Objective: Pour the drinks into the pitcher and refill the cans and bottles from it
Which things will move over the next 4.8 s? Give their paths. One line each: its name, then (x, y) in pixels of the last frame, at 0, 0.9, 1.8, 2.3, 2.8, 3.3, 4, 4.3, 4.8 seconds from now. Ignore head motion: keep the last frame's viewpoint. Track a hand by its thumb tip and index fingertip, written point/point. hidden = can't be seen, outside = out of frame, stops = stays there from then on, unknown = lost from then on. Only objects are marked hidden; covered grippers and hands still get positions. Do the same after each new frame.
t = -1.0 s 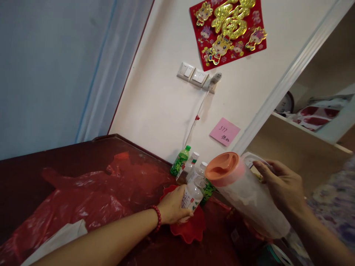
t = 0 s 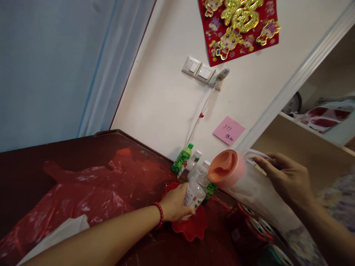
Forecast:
clear plastic pitcher with orange lid: (255, 192) (259, 191) (263, 189) (264, 188) (264, 188) (264, 186) stops
right hand: (254, 158)/(256, 159) (258, 157)/(259, 157) (261, 155)/(262, 155) (262, 155)/(264, 155) (262, 154)/(264, 155) (261, 153)/(264, 153) stops

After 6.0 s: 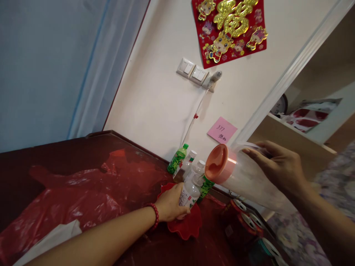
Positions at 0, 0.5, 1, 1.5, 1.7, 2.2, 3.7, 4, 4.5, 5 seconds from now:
clear plastic pitcher with orange lid: (252, 180) (249, 180) (246, 180) (241, 183) (239, 187) (232, 213) (231, 223) stops
white bottle cap: hidden hidden hidden hidden hidden outside (188, 254) (203, 175) (199, 176) (199, 177)
left hand: (188, 213)/(188, 192) (188, 213)/(187, 192) (188, 213)/(187, 191) (188, 212)/(188, 191) (187, 211)/(189, 188) (189, 205)/(190, 187) (191, 207)/(191, 188) (189, 208)/(191, 188) stops
right hand: (244, 150)/(249, 150) (241, 151)/(246, 151) (237, 151)/(242, 151) (232, 154)/(237, 153) (239, 159)/(241, 161) (271, 199)/(262, 203) outside/(182, 244) (205, 178)/(201, 169) (200, 179)/(195, 171) (198, 178)/(195, 172)

